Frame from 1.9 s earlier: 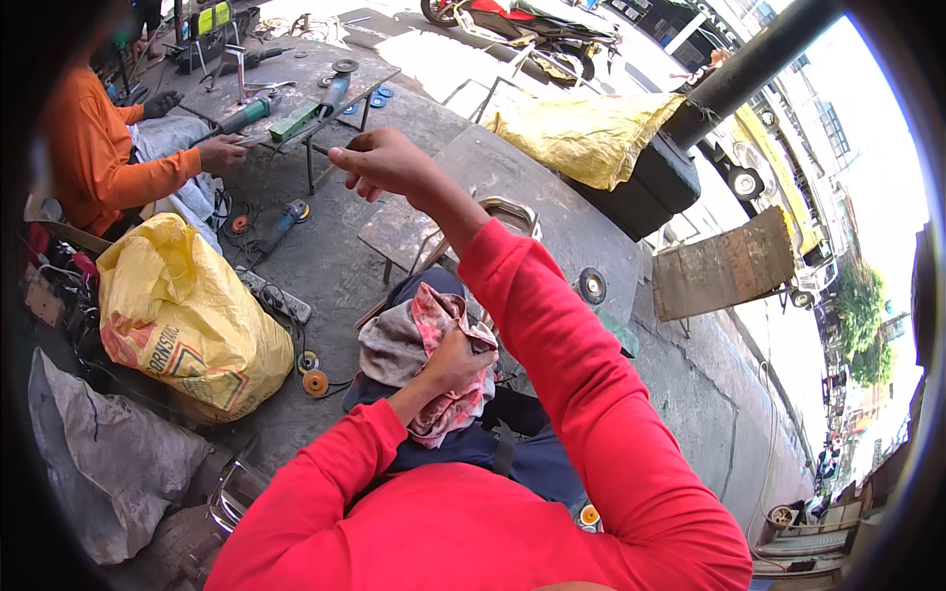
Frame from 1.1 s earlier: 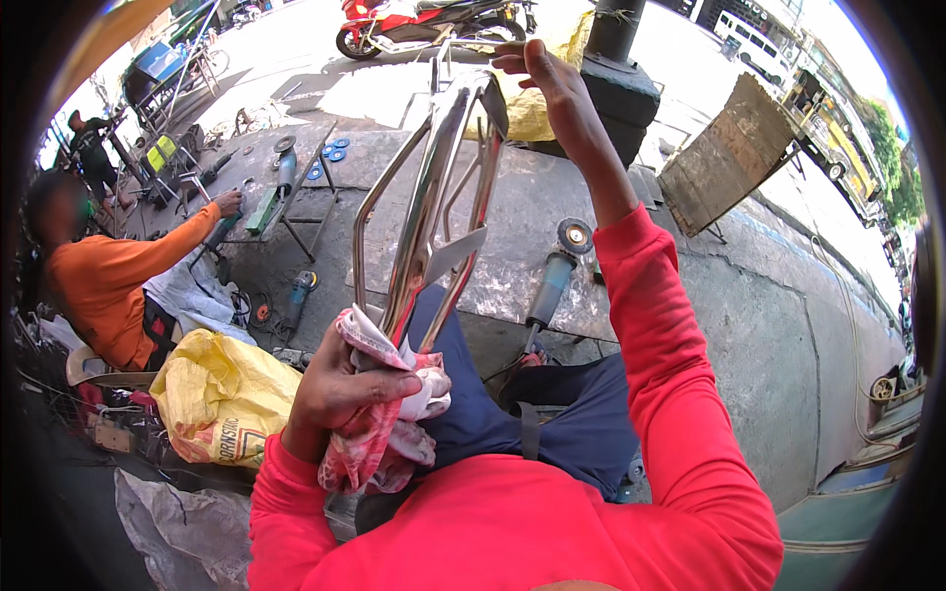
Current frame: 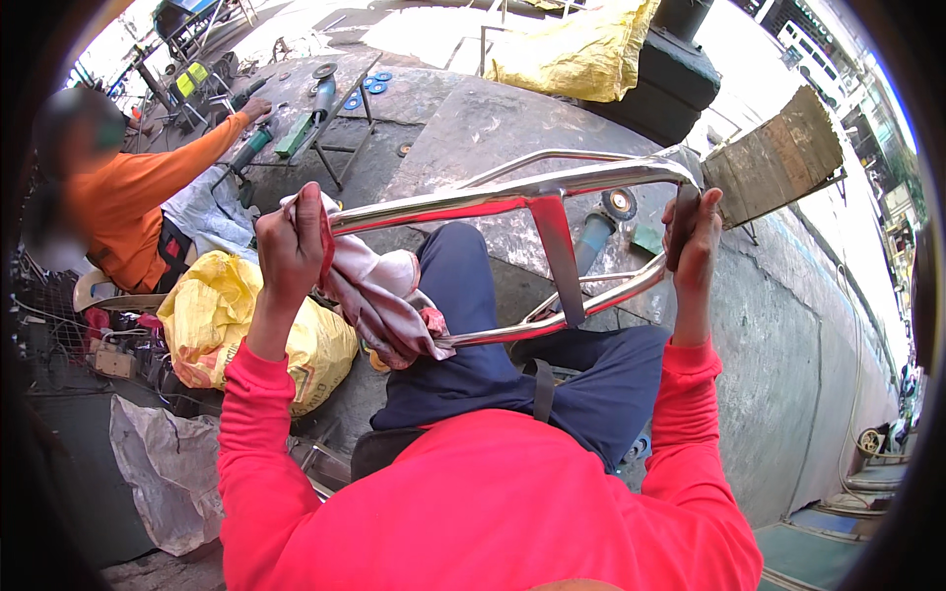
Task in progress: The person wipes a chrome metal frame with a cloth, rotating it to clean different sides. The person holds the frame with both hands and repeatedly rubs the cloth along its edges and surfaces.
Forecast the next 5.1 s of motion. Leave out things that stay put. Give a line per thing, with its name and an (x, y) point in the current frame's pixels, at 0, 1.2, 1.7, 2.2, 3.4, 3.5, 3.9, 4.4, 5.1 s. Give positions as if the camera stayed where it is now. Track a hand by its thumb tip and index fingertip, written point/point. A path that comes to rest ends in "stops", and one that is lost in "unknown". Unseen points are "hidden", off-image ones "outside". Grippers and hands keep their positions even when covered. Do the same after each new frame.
chrome tubular metal frame: (525, 244) (563, 256) (595, 261) (595, 251) (614, 236) (615, 236) (605, 235) (607, 236) (615, 237)
stained pink and white cloth: (377, 295) (454, 272) (515, 242) (478, 228) (483, 232) (487, 232) (477, 233) (475, 231) (497, 230)
left hand: (318, 194)/(318, 218) (444, 319)/(448, 280) (556, 193)/(552, 166) (515, 152)/(518, 138) (532, 152)/(528, 127) (529, 161)/(529, 127) (515, 157)/(512, 129) (520, 158)/(513, 137) (535, 164)/(539, 135)
right hand: (721, 193)/(672, 219) (721, 258)/(696, 298) (727, 249)/(704, 288) (677, 252)/(677, 270) (634, 238)/(664, 244) (632, 242)/(661, 240) (621, 247)/(653, 234) (626, 249)/(654, 234) (625, 256)/(658, 235)

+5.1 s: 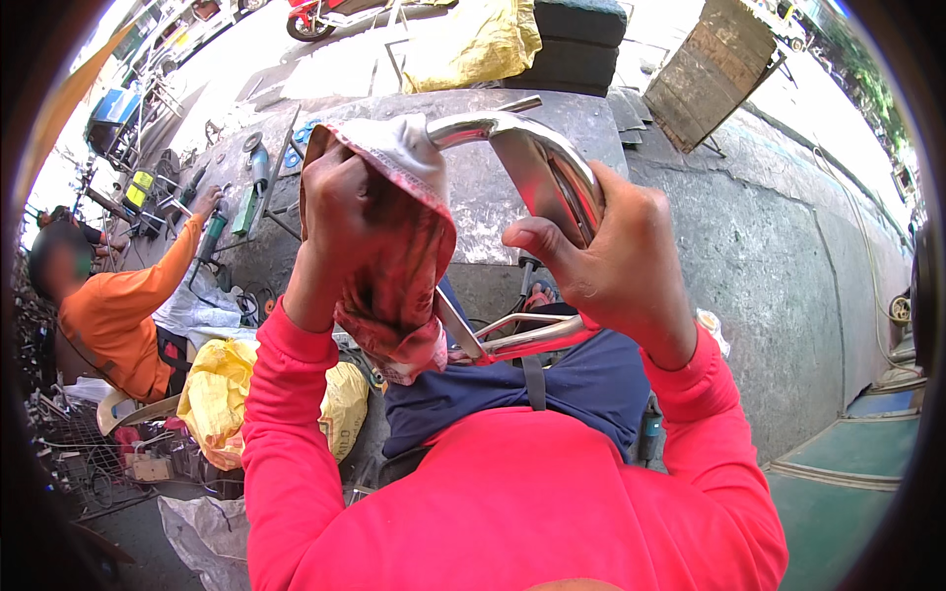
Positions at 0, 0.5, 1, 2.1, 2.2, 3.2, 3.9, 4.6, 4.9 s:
chrome tubular metal frame: (506, 214) (512, 215) (521, 209) (519, 205) (517, 204) (536, 231) (512, 226) (502, 242) (494, 240)
stained pink and white cloth: (396, 251) (409, 249) (411, 237) (413, 246) (417, 244) (451, 257) (408, 245) (379, 284) (372, 289)
left hand: (409, 176)/(401, 147) (440, 181)/(432, 135) (447, 166)/(433, 134) (425, 159)/(413, 139) (432, 159)/(420, 138) (491, 166)/(485, 149) (503, 109)/(489, 138) (419, 160)/(422, 174) (357, 194)/(357, 196)
right hand: (505, 234)/(552, 194) (503, 242)/(546, 186) (496, 243)/(547, 185) (492, 241)/(550, 194) (490, 244)/(550, 195) (483, 274)/(557, 220) (479, 289)/(546, 226) (501, 293)/(550, 235) (558, 242)/(575, 221)

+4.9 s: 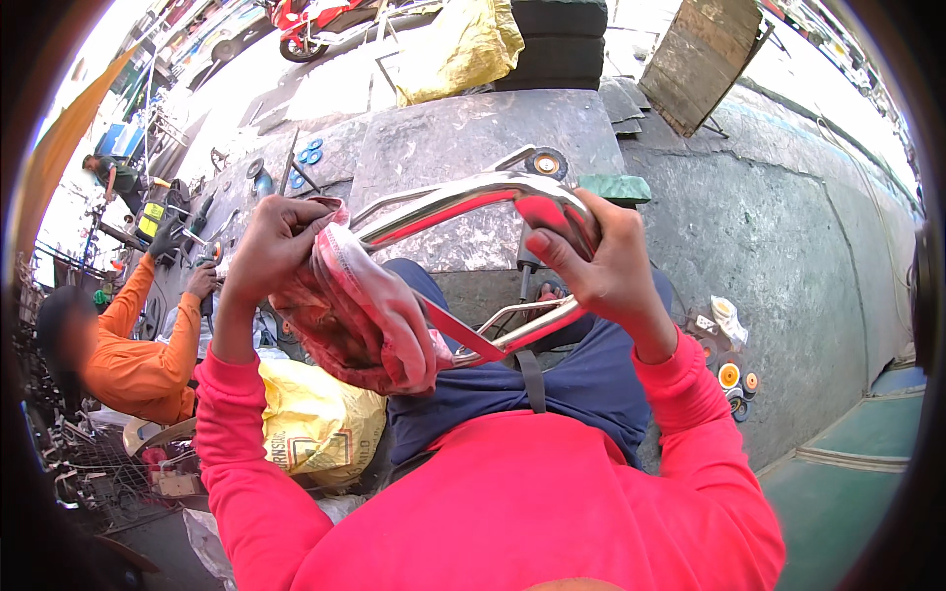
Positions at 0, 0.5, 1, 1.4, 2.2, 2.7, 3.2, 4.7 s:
chrome tubular metal frame: (466, 251) (463, 292) (505, 303) (497, 297) (473, 262) (476, 260) (501, 252) (485, 262)
stained pink and white cloth: (359, 307) (348, 343) (375, 368) (377, 354) (342, 310) (400, 344) (431, 328) (402, 306)
left hand: (336, 220)/(339, 221) (362, 263)/(371, 272) (465, 277)/(480, 278) (405, 263)/(405, 280) (366, 297)/(334, 258) (477, 339)/(473, 338) (520, 347)/(520, 313) (384, 244)/(402, 245)
right hand: (522, 249)/(545, 224) (561, 276)/(576, 252) (551, 329)/(585, 277) (560, 307)/(589, 267) (571, 189)/(578, 232) (574, 191)/(567, 218) (581, 200)/(564, 210) (508, 215)/(536, 204)

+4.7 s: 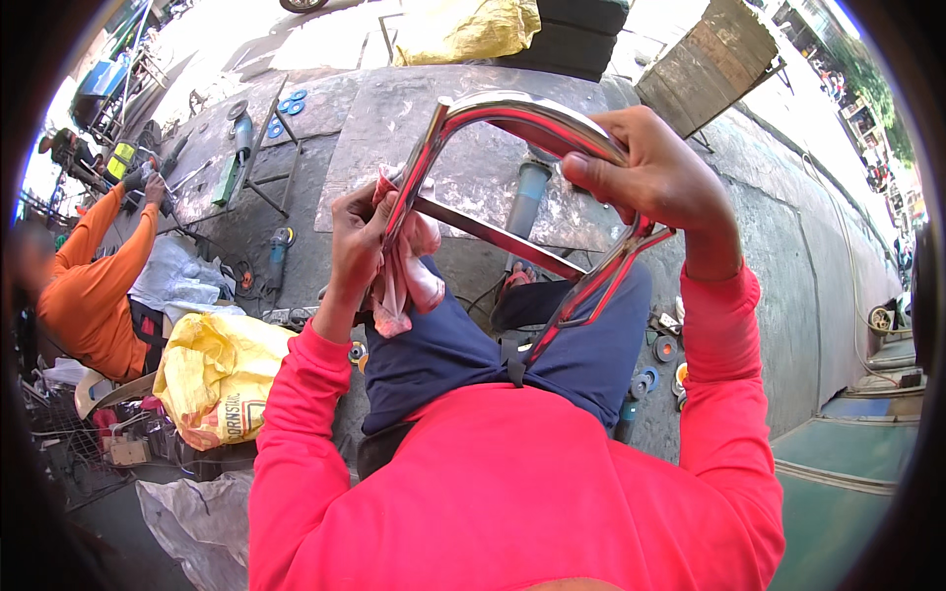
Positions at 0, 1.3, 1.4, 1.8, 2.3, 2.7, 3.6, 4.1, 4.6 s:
chrome tubular metal frame: (510, 222) (481, 232) (469, 234) (445, 236) (455, 234) stops
stained pink and white cloth: (404, 259) (408, 260) (407, 267) (404, 280) (405, 271) (408, 273) stops
left hand: (397, 189)/(411, 194) (384, 171)/(377, 180) (376, 176)/(369, 185) (368, 211)/(353, 210) (383, 207)/(368, 196) (374, 232)/(369, 221) (374, 233)/(371, 202) (375, 245)/(371, 213) (377, 260)/(373, 235)
right hand: (558, 175)/(575, 172) (440, 151)/(509, 174) (427, 153)/(495, 175) (405, 138)/(442, 185) (469, 120)/(462, 169) (479, 127)/(470, 168) (460, 137)/(467, 169) (464, 136)/(468, 172) (474, 135)/(473, 170)

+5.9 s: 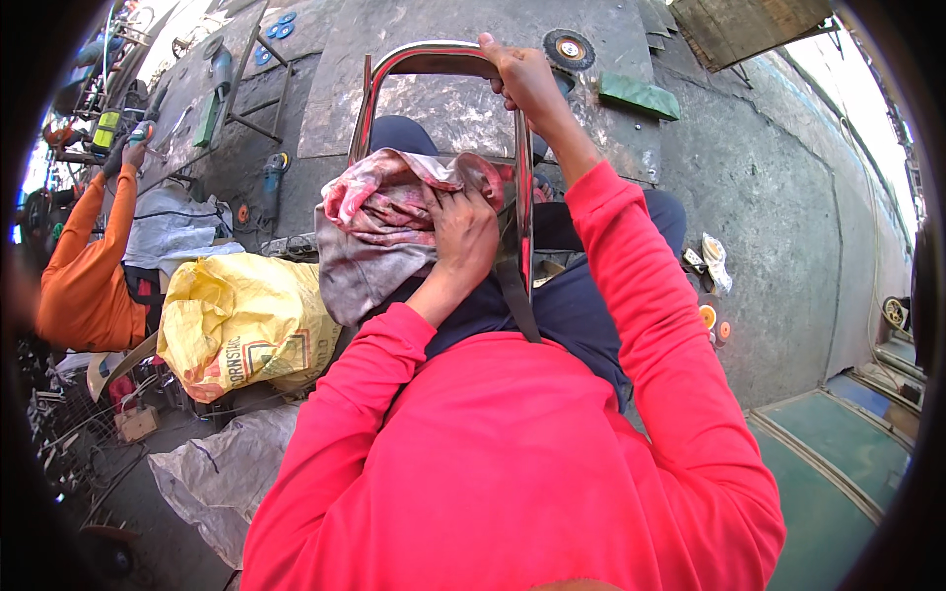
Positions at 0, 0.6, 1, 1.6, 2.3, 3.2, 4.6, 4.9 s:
chrome tubular metal frame: (451, 148) (441, 158) (441, 157) (452, 155) (442, 156) (437, 156) (443, 145) (450, 126)
stained pink and white cloth: (387, 229) (404, 219) (397, 228) (398, 229) (393, 226) (388, 228) (371, 243) (389, 239)
left hand: (471, 204)/(456, 179) (356, 197)/(352, 177) (356, 197)/(357, 168) (423, 173)/(425, 151) (400, 172)/(410, 150) (393, 169)/(401, 151) (414, 160)/(404, 157) (473, 154)/(454, 150)
right hand: (481, 40)/(480, 73) (474, 36)/(475, 75) (464, 37)/(474, 83) (466, 38)/(478, 86) (442, 38)/(463, 83) (498, 154)/(480, 165) (474, 143)/(489, 166) (476, 141)/(495, 159)

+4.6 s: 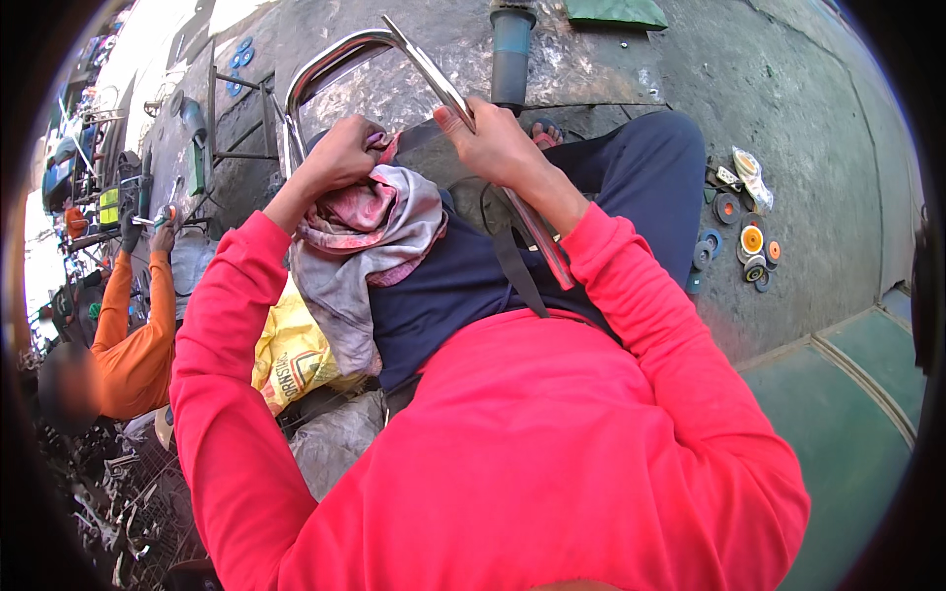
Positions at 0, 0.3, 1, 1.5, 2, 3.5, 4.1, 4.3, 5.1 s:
chrome tubular metal frame: (406, 126) (406, 104) (409, 109) (429, 122) (431, 102) (427, 107) (421, 119) (422, 124) (421, 113)
stained pink and white cloth: (367, 244) (382, 235) (378, 242) (395, 223) (402, 206) (401, 246) (403, 262) (401, 251) (418, 254)
left hand: (385, 149)/(376, 148) (442, 124)/(424, 125) (438, 137)/(434, 138) (414, 152)/(416, 151) (407, 128)/(402, 119) (450, 133)/(449, 133) (442, 152)/(439, 150) (414, 152)/(413, 147) (457, 140)/(446, 144)
right hand: (432, 115)/(462, 131) (433, 113)/(467, 122) (433, 122)/(472, 132) (444, 123)/(462, 128) (452, 118)/(468, 133) (462, 122)/(484, 143) (455, 136)/(485, 153) (457, 133)/(485, 147) (461, 141)/(489, 143)

